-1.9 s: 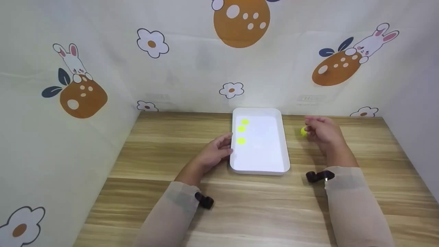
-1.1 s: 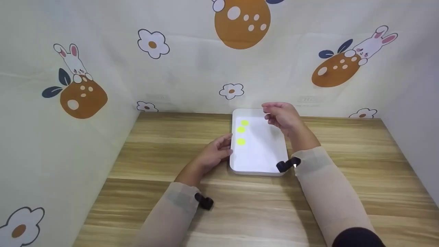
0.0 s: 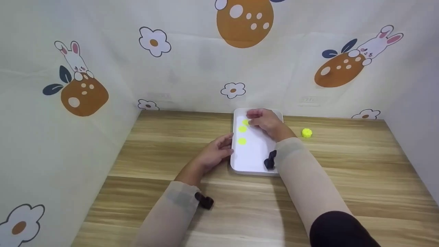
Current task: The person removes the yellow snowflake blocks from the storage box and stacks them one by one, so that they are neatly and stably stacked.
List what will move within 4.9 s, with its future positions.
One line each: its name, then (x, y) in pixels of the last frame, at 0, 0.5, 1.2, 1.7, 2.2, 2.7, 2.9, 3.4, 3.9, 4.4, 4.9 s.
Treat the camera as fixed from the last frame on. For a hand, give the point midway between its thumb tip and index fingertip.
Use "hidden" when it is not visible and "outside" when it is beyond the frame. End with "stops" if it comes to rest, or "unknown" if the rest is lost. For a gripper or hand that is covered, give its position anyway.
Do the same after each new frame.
yellow snowflake block: (246, 123) (246, 123) (248, 123) (248, 123) (249, 121) (252, 110) (260, 106) (279, 108) (297, 115) (307, 122) (310, 128)
right hand: (245, 121) (244, 124) (245, 125) (246, 125) (247, 120) (252, 108) (259, 105) (279, 107) (295, 113) (306, 120) (308, 127)

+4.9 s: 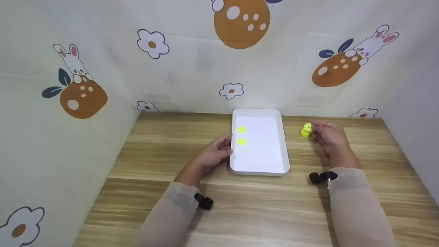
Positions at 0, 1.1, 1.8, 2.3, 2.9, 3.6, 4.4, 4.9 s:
right hand: (307, 126) (306, 131) (305, 124) (285, 119) (254, 113) (242, 119) (241, 130) (241, 131)

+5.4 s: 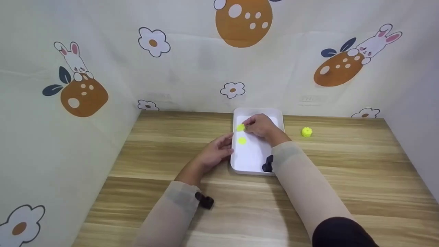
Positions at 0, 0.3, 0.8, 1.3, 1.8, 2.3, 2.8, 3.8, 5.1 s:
yellow snowflake block: (241, 128) (240, 129) (240, 129) (240, 129) (241, 128) (243, 124) (253, 107) (299, 115) (308, 129)
right hand: (241, 130) (240, 130) (241, 131) (238, 131) (241, 131) (242, 123) (254, 108) (298, 115) (307, 129)

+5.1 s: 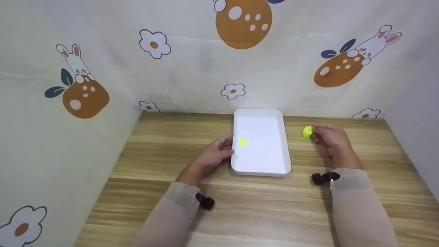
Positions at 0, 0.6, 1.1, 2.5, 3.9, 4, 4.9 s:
right hand: (308, 130) (308, 131) (309, 130) (253, 113) (242, 141) stops

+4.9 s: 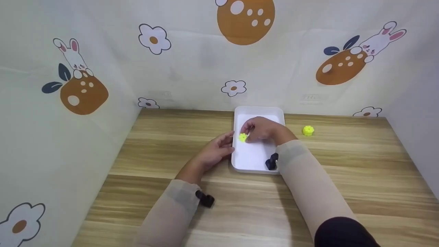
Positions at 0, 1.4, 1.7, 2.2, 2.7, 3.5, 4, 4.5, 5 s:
yellow snowflake block: (243, 137) (251, 115) (266, 112) (291, 116) (305, 119) (310, 127) stops
right hand: (242, 140) (251, 115) (265, 113) (290, 116) (305, 119) (310, 127) (310, 128) (310, 129) (312, 126)

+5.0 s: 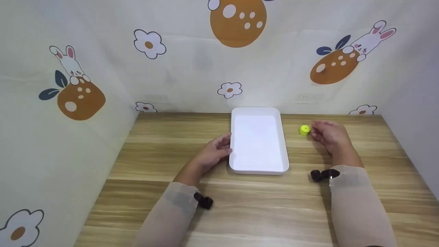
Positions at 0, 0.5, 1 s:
left hand: (230, 144) (228, 142) (220, 130)
right hand: (309, 125) (294, 118) (282, 118)

